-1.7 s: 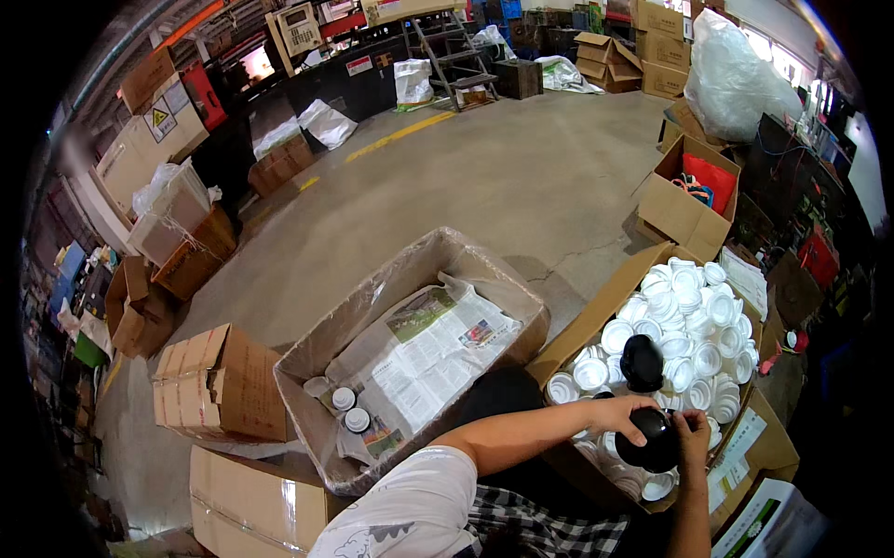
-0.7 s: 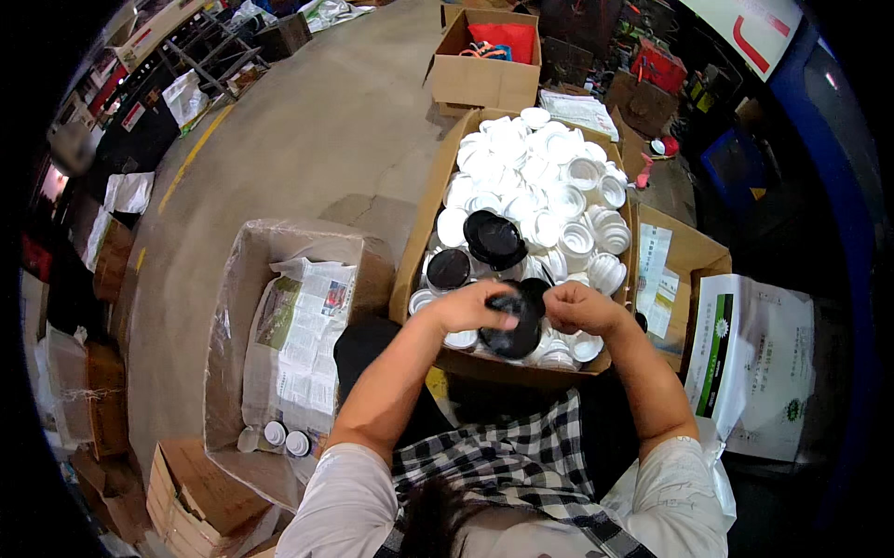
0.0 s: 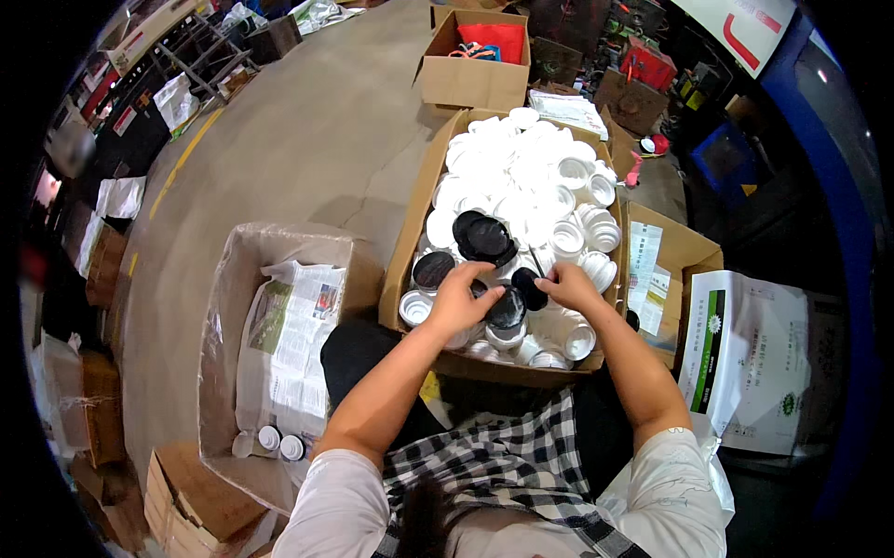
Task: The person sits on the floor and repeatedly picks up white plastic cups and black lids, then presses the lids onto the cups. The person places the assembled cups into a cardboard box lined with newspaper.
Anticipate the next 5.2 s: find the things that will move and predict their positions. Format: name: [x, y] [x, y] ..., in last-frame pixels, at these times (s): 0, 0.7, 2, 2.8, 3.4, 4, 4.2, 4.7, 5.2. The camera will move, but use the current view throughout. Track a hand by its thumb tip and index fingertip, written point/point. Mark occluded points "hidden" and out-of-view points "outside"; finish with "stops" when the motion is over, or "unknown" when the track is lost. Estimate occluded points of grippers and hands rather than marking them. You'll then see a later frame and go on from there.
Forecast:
black plastic lid: [528, 289] [496, 448] [495, 269] [491, 286] [490, 291] [496, 277] [513, 279] [454, 241] hidden
white plastic cup: [598, 269] [598, 269] [584, 238] [517, 285] [515, 287] [514, 289] [525, 290] [474, 260] [282, 427]
left hand: [499, 292]/[490, 265] [514, 433]/[521, 424] [458, 253]/[494, 254] [466, 258]/[509, 268] [481, 268]/[512, 277] [518, 302]/[507, 268] [532, 310]/[521, 273] [466, 275]/[455, 258] [280, 421]/[285, 428]
right hand: [537, 286]/[553, 285] [607, 446]/[604, 421] [579, 256]/[593, 226] [532, 318]/[531, 277] unknown

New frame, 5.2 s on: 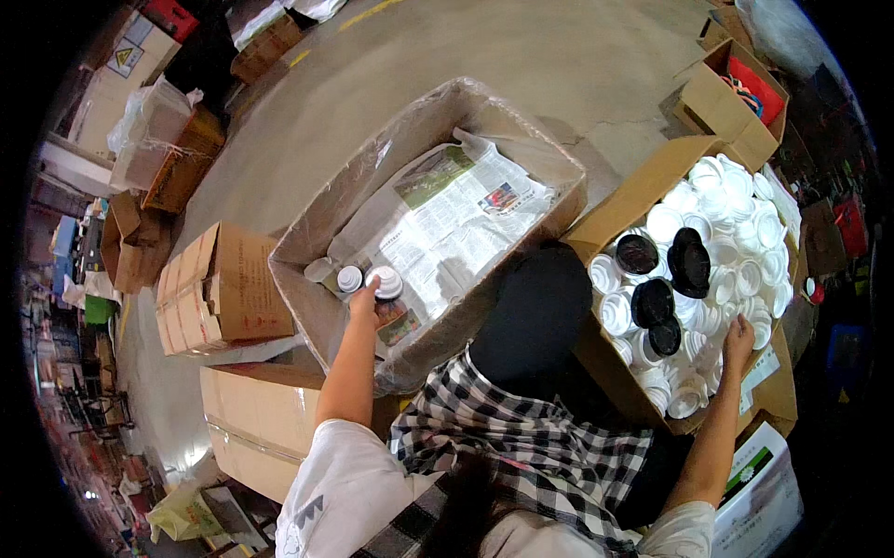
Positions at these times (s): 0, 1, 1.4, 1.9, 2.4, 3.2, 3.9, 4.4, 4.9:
white plastic cup: [384, 283] [385, 312] [386, 322] stops
black plastic lid: [651, 303] [651, 303] [653, 303] [691, 296] [686, 333] [694, 347] [694, 365] [691, 343] [658, 364]
white plastic cup: [756, 331] [729, 324] [736, 334] [748, 336] [737, 377] [713, 383] [693, 387] [688, 368] [676, 335]
left hand: [380, 275]/[378, 283] [555, 216]/[552, 197] [652, 295]/[643, 282] [671, 292]/[679, 284] [661, 303]/[693, 317] [679, 365]/[687, 333] [683, 399]/[691, 357] [696, 369]/[695, 338] [665, 308]/[682, 318]
right hand: [734, 321]/[738, 316] [741, 334]/[745, 310] [760, 338]/[737, 311] [778, 354]/[751, 311] [712, 401]/[759, 348] unknown

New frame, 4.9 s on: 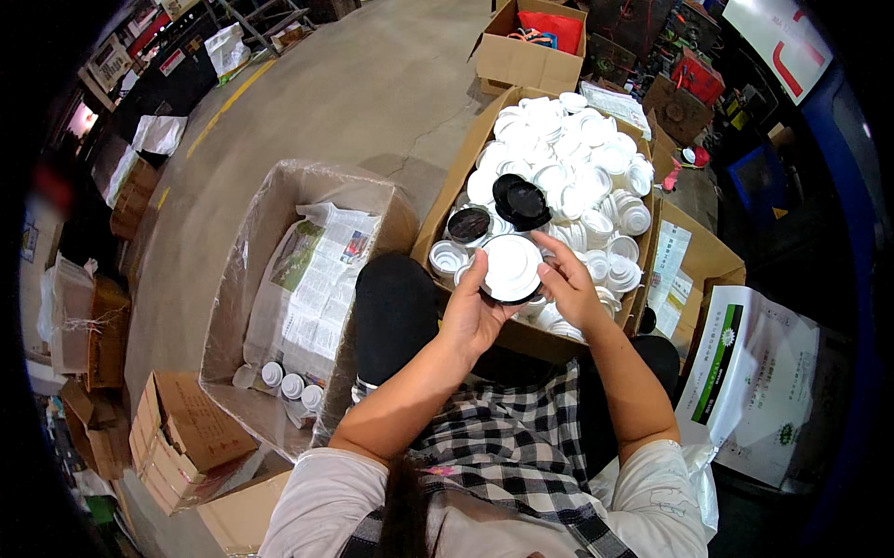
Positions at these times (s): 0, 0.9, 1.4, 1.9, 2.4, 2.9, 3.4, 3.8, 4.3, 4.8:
white plastic cup: [510, 266] [312, 396] [331, 414] stops
black plastic lid: [497, 257] [497, 257] [497, 257] [497, 257] [504, 265] [482, 234] [515, 252] [515, 266] [518, 258] [514, 255]
white plastic cup: hidden hidden [623, 253] [604, 232] [610, 232] [609, 233] [593, 245] [555, 271] [548, 273] [538, 270]
left hand: [478, 251]/[510, 250] [311, 402]/[307, 404] [333, 414]/[326, 410] [364, 248]/[359, 246] [493, 275]/[518, 254] [480, 232]/[477, 228] [473, 243]/[502, 241] [493, 264]/[521, 247] [501, 269]/[520, 252] [542, 286]/[524, 248]
right hand: [541, 267]/[539, 234] [579, 269]/[589, 247] [603, 254]/[622, 234] [629, 222]/[607, 220] [646, 218]/[600, 214] [646, 217]/[602, 211] [602, 265]/[590, 221] [550, 303]/[577, 241] [541, 306]/[568, 244] [567, 282]/[573, 235]

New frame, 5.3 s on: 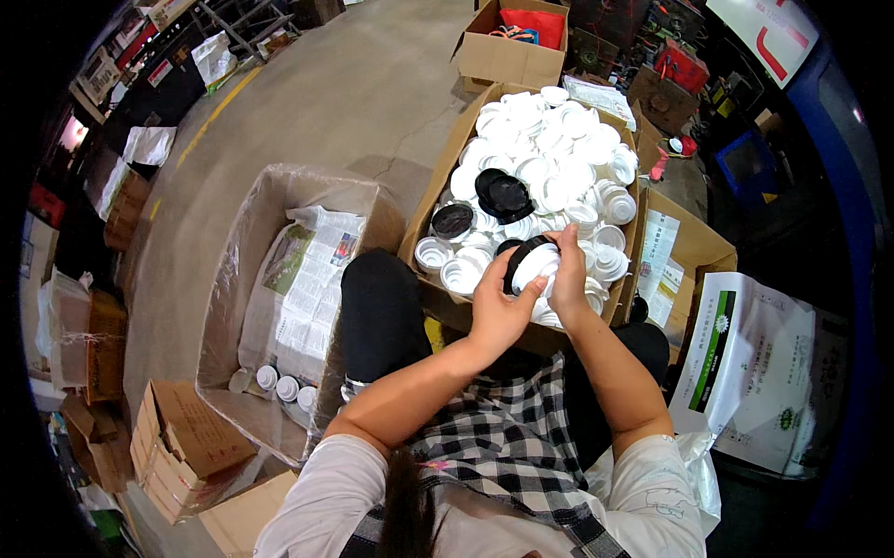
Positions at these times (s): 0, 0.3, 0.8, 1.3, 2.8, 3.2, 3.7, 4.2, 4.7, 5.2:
black plastic lid: [521, 255] [307, 203] [270, 385] hidden hidden hidden hidden hidden hidden hidden
white plastic cup: [536, 269] [332, 217] [271, 388] [322, 389] hidden hidden hidden hidden hidden hidden
black plastic lid: [507, 250] [507, 250] [532, 262] [521, 283] [434, 325] [447, 347] [454, 373] [449, 355] [439, 349] [439, 338]
white plastic cup: hidden hidden hidden hidden [508, 344] [534, 336] [509, 362] [511, 349] [492, 353] [478, 359]
left hand: [543, 280]/[525, 251] [331, 237]/[311, 225] [282, 383]/[274, 385] [333, 383]/[329, 385] [418, 319]/[440, 302] [398, 322]/[454, 319] [412, 329]/[452, 309] [406, 326]/[459, 323] [416, 337]/[455, 311] [428, 360]/[456, 319]
right hand: [575, 224]/[537, 238] [569, 217]/[570, 218] [549, 265]/[562, 253] [556, 276]/[562, 260] [543, 319]/[501, 314] [547, 344]/[558, 301] [522, 376]/[512, 320] [493, 387]/[532, 322] [480, 389]/[518, 346] [463, 398]/[506, 353]

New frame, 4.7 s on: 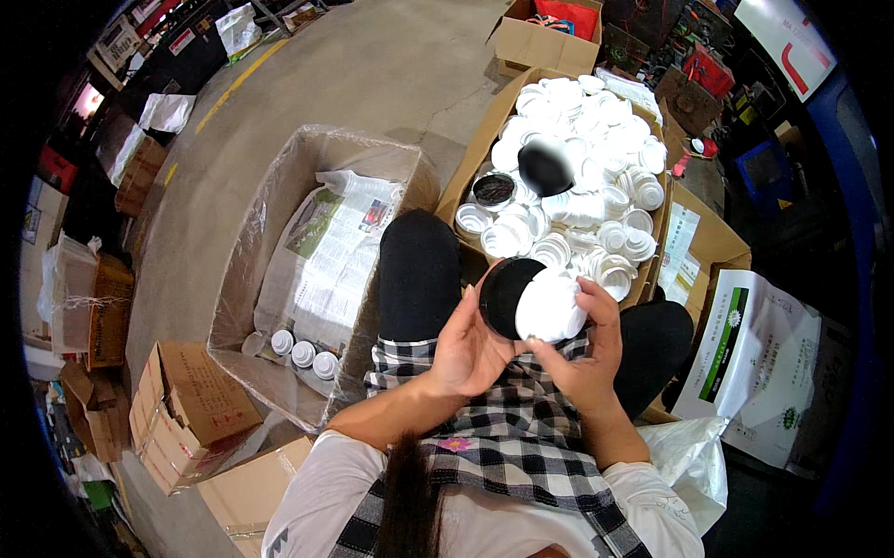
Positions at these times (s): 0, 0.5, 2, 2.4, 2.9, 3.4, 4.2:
black plastic lid: [506, 294] [511, 281] [491, 296] [494, 281] [492, 286] [516, 296] [316, 363]
white plastic cup: [550, 306] [538, 308] [528, 300] [512, 308] [514, 310] [529, 311] [305, 346]
left hand: [475, 286]/[513, 265] [490, 308]/[514, 272] [457, 277]/[507, 271] [461, 282]/[503, 266] [493, 306]/[508, 269] [530, 330]/[515, 286] [295, 345]/[303, 342]
right hand: [533, 343]/[578, 297] [518, 350]/[569, 302] [507, 341]/[540, 279] [499, 343]/[534, 290] [495, 347]/[536, 294] [571, 272]/[538, 274] [568, 191]/[582, 177]

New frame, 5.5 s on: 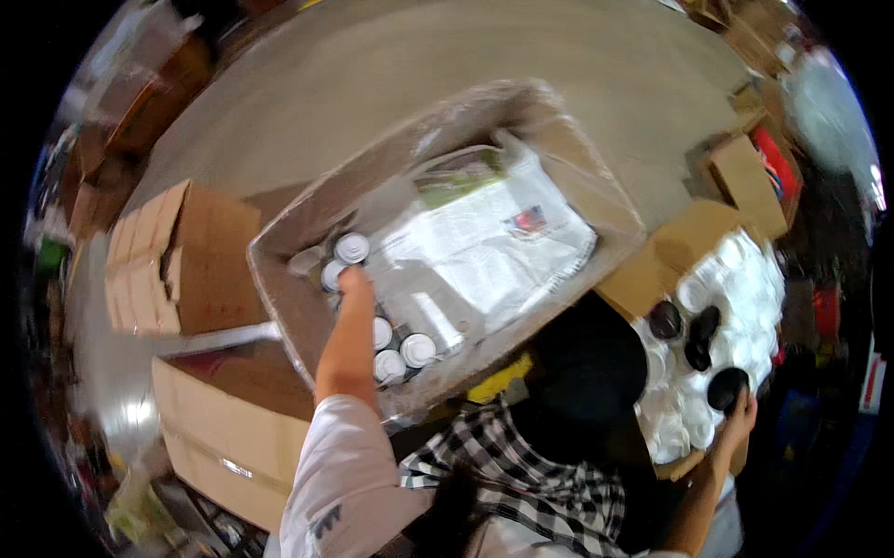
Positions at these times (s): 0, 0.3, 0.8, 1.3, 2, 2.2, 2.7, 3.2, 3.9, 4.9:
black plastic lid: [728, 389] [695, 398] [655, 441] [680, 483] [675, 477] [675, 473] [670, 464] [684, 454] [666, 463] hidden
white plastic cup: hidden hidden [708, 458] [698, 479] [698, 475] [703, 474] [689, 492] [683, 483] [661, 479] [328, 286]
left hand: [345, 257]/[345, 262] [538, 333]/[541, 313] [644, 448]/[656, 424] [674, 477]/[688, 465] [667, 457]/[687, 470] [663, 453]/[686, 470] [665, 448]/[682, 456] [671, 465]/[683, 451] [650, 492]/[669, 460] [325, 278]/[327, 283]
right hand: [742, 392]/[740, 393] [713, 394]/[715, 397] [722, 482]/[727, 453] [704, 501]/[703, 454] [709, 491]/[713, 456] [700, 496]/[711, 456] [660, 507]/[712, 491] [649, 498]/[705, 488] [699, 466]/[678, 449] [691, 424]/[713, 413]

